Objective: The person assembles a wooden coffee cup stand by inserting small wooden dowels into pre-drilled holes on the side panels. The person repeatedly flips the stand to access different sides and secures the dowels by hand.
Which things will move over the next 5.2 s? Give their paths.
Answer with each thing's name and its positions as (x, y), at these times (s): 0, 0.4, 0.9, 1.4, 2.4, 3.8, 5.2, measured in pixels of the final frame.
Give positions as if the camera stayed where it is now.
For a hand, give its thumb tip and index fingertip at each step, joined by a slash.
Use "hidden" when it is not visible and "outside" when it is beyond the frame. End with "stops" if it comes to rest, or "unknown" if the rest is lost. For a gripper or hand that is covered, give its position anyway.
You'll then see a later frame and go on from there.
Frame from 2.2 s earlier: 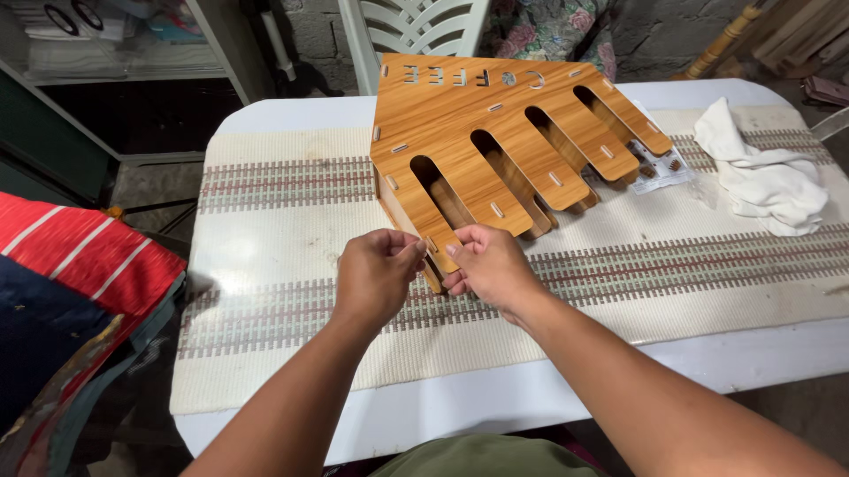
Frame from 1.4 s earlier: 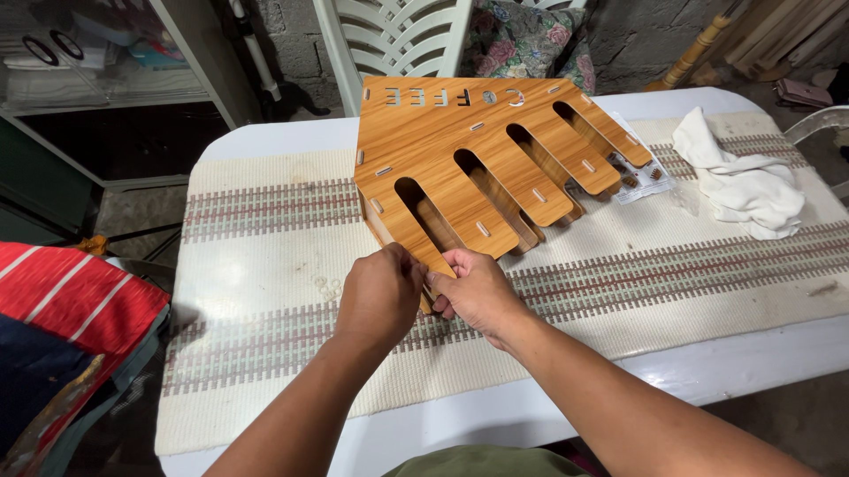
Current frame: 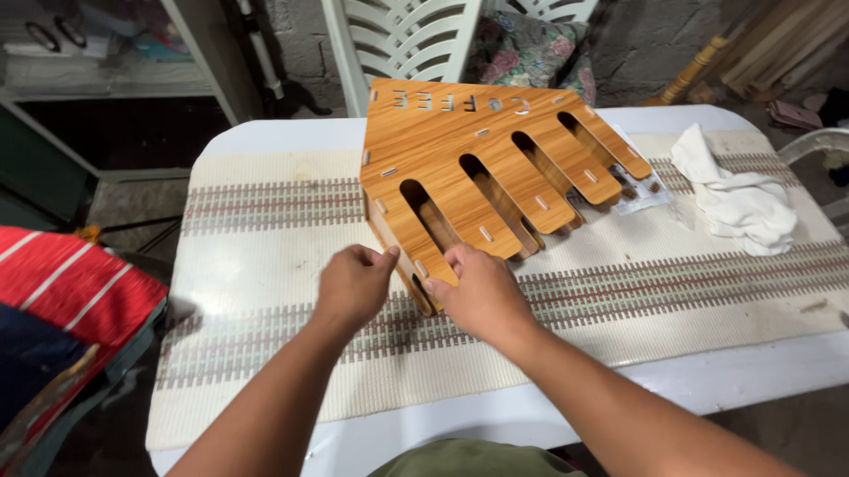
wooden COFFEE cup stand: (480, 174) (480, 174) (480, 174) (480, 174) (514, 217) (584, 215) (530, 158)
left hand: (396, 247)/(379, 274) (414, 256)/(404, 285) (415, 257)/(419, 284) (394, 292)/(403, 314) (390, 204)/(374, 209) (441, 225)/(431, 238) (530, 303)/(415, 200)
right hand: (433, 285)/(451, 264) (433, 295)/(428, 269) (432, 306)/(428, 271) (413, 282)/(421, 266) (544, 356)/(545, 311) (570, 201)/(591, 202) (611, 46)/(590, 40)

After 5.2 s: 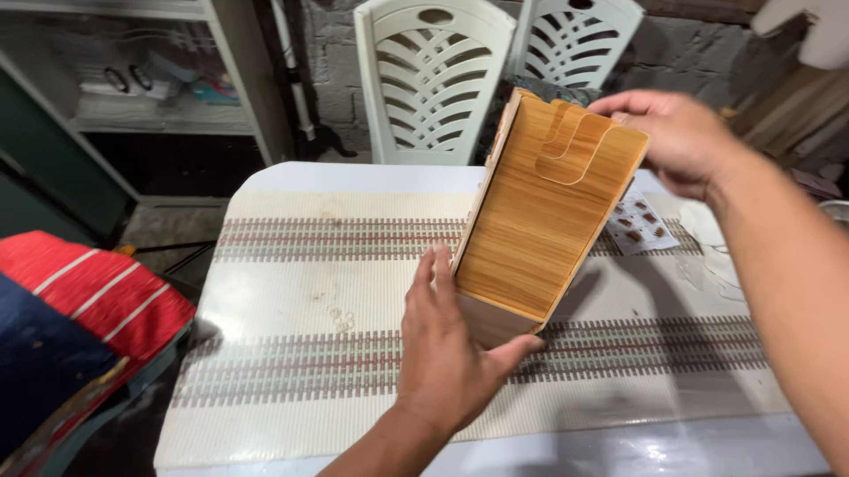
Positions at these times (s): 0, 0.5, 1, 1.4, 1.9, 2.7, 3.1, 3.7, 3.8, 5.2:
wooden COFFEE cup stand: (541, 212) (518, 209) (522, 229) (529, 228) (513, 233) (519, 297) (522, 302) (542, 311) (548, 311) (504, 258)
left hand: (538, 345)/(437, 244) (514, 325)/(409, 235) (431, 275)/(389, 174) (438, 275)/(385, 177) (424, 273)/(368, 201) (394, 243)/(380, 263) (387, 253)/(378, 270) (404, 286)/(399, 305) (410, 306)/(401, 319) (440, 313)/(450, 323)
right hand: (614, 122)/(596, 116) (607, 131)/(587, 128) (599, 133)/(591, 132) (713, 208)/(726, 182) (634, 247)/(632, 237) (646, 325)/(645, 332) (675, 319)/(636, 325) (700, 279)/(664, 285) (702, 255)/(659, 265) (577, 294)/(561, 289)

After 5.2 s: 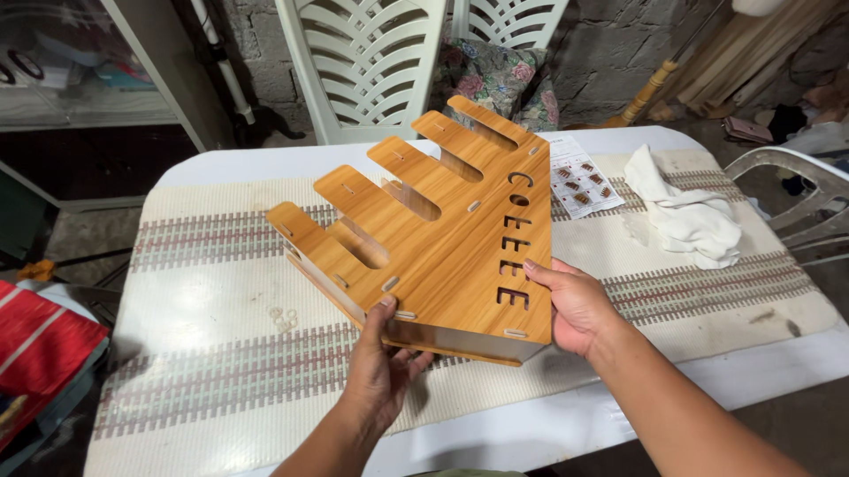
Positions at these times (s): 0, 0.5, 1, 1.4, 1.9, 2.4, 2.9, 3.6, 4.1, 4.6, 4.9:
wooden COFFEE cup stand: (444, 236) (472, 247) (480, 251) (473, 253) (469, 252) (455, 248) stops
small clear rubber ring: hidden hidden hidden hidden hidden hidden (259, 337) (266, 340) (332, 358) (317, 360) (321, 361)
left hand: (388, 299)/(404, 306) (430, 330)/(443, 355) (309, 257)/(320, 260) (330, 280)/(343, 291) (354, 322)/(367, 331) (294, 351)/(287, 326) (274, 330)/(278, 328) (303, 320)/(310, 319) (371, 336)/(364, 344) (363, 336)/(359, 345) (367, 336)/(356, 341)
right hand: (529, 264)/(514, 259) (568, 270)/(549, 268) (578, 268)/(571, 275) (581, 253)/(577, 261) (568, 239)/(584, 228) (458, 372)/(449, 315) (458, 360)/(442, 314) (383, 339)/(380, 329) (384, 339)/(384, 336) (379, 345)/(374, 335) (392, 360)/(377, 340)

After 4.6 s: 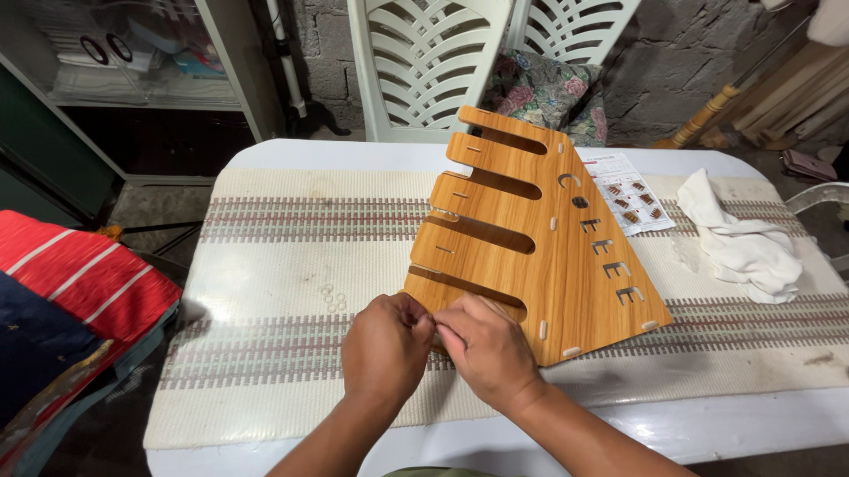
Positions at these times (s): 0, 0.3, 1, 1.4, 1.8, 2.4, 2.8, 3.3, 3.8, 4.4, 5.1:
small clear rubber ring: (434, 322) (438, 324) hidden hidden hidden (416, 295) stops
small clear rubber ring: hidden hidden hidden hidden hidden hidden hidden hidden (342, 305) (341, 294) (484, 322)
left hand: (427, 319)/(421, 327) (431, 320)/(420, 323) (428, 329)/(411, 318) (425, 333)/(410, 315) (422, 325)/(407, 317) (406, 308)/(381, 304) (407, 307)/(385, 304) (338, 292)/(339, 291) (350, 314)/(336, 309) (349, 285)/(346, 291) (480, 312)/(471, 327)
right hand: (442, 330)/(437, 320) (452, 346)/(439, 325) (455, 340)/(444, 330) (464, 343)/(445, 328) (477, 349)/(439, 330) (472, 352)/(434, 328) (474, 352)/(431, 327) (465, 329)/(427, 301) (491, 355)/(478, 320) (514, 357)/(491, 323) (509, 352)/(499, 329)

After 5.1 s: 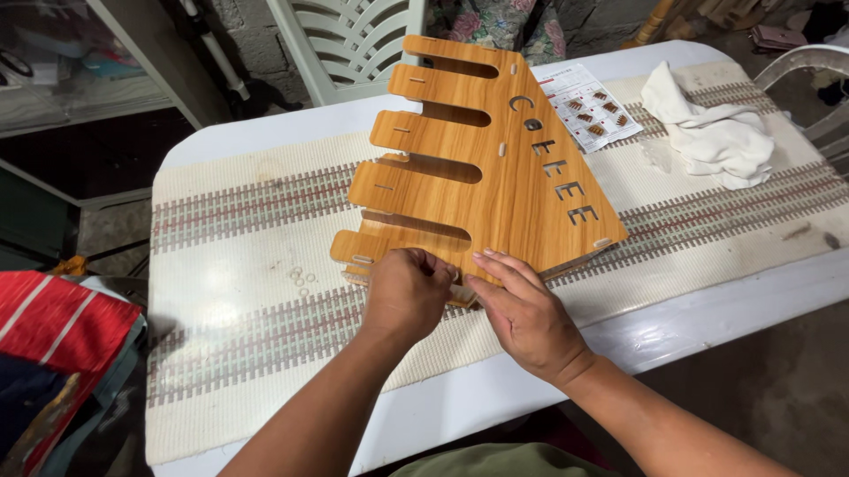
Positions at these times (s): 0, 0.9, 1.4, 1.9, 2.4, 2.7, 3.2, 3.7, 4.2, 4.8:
wooden COFFEE cup stand: (478, 179) (478, 179) (478, 179) (478, 179) (478, 179) (478, 179) (478, 179) (477, 178) (504, 201) (507, 200)
small clear rubber ring: (456, 274) hidden hidden hidden (517, 323) stops
small clear rubber ring: hidden hidden hidden hidden hidden hidden hidden (302, 286) (363, 264) (394, 258)
left hand: (450, 265)/(444, 282) (455, 276)/(438, 281) (454, 288)/(431, 278) (448, 287)/(425, 279) (433, 273)/(411, 273) (390, 267)/(383, 274) (310, 294)/(298, 299) (307, 285)/(298, 292) (358, 251)/(361, 248) (388, 251)/(408, 249)
right hand: (486, 299)/(470, 279) (476, 302)/(468, 282) (477, 299)/(473, 286) (488, 302)/(466, 288) (468, 295)/(467, 282) (445, 280)/(454, 276) (443, 277)/(452, 276) (444, 297)/(440, 252) (501, 333)/(492, 286) (454, 271)/(442, 209)

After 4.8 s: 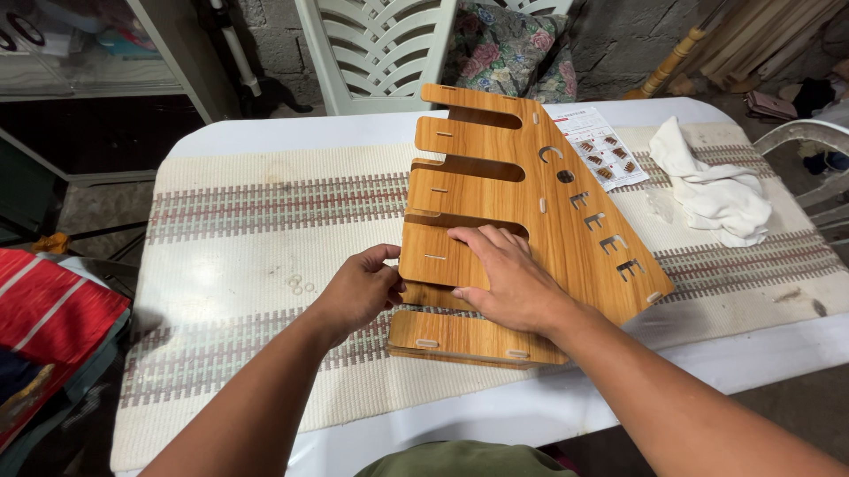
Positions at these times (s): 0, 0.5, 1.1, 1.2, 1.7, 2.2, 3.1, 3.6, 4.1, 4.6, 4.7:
small clear rubber ring: (399, 276) (379, 248) (445, 256) hidden hidden hidden (512, 309) stops
left hand: (393, 268)/(413, 267) (382, 246)/(378, 243) (439, 253)/(432, 259) (440, 252)/(431, 254) (450, 254)/(429, 252) (448, 271)/(426, 273) (397, 254)/(377, 260) (425, 254)/(412, 256) (442, 289)/(433, 296) (403, 314)/(406, 319) (353, 302)/(346, 303)
right hand: (459, 295)/(453, 232) (459, 304)/(454, 237) (457, 289)/(456, 254) (456, 289)/(454, 258) (463, 291)/(454, 266) (464, 292)/(454, 267) (451, 297)/(447, 257) (455, 299)/(440, 255) (491, 324)/(456, 255) (557, 306)/(494, 275) (556, 307)/(493, 273)

